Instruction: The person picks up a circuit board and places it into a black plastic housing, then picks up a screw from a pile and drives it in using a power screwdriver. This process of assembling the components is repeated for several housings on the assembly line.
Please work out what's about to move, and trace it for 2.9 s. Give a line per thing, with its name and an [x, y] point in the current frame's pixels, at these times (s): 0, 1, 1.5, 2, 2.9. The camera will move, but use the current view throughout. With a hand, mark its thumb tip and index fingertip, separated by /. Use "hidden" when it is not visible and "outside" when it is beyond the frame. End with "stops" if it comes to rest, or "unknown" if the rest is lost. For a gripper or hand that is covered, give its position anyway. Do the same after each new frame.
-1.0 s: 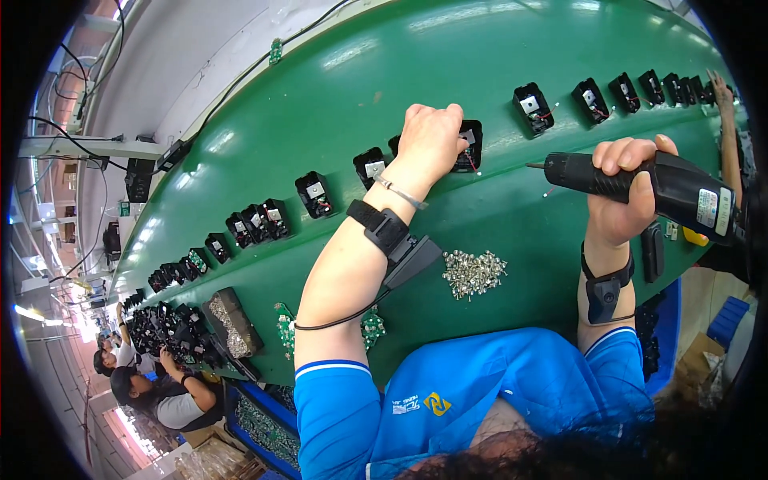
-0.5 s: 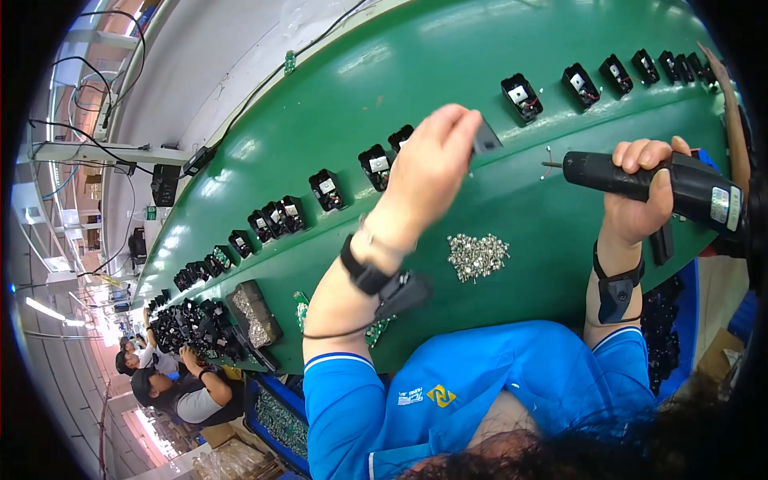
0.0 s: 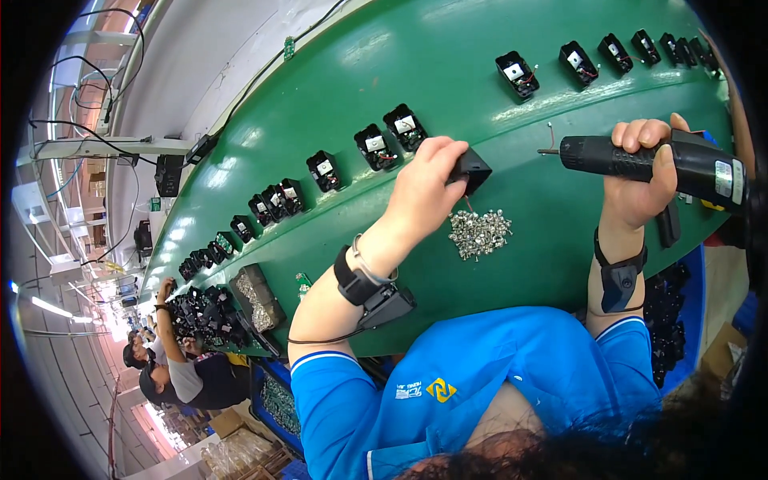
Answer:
black power screwdriver: [652, 163] [630, 154] [635, 167] stops
black plastic housing: [467, 170] [452, 106] stops
left hand: [461, 180]/[462, 146] [457, 124]/[451, 97] [511, 213]/[509, 209] [501, 194]/[503, 190] [498, 200]/[511, 194]
right hand: [665, 156]/[671, 110] [632, 146]/[629, 102] [635, 161]/[633, 116] [649, 154]/[641, 105] [665, 168]/[650, 98]

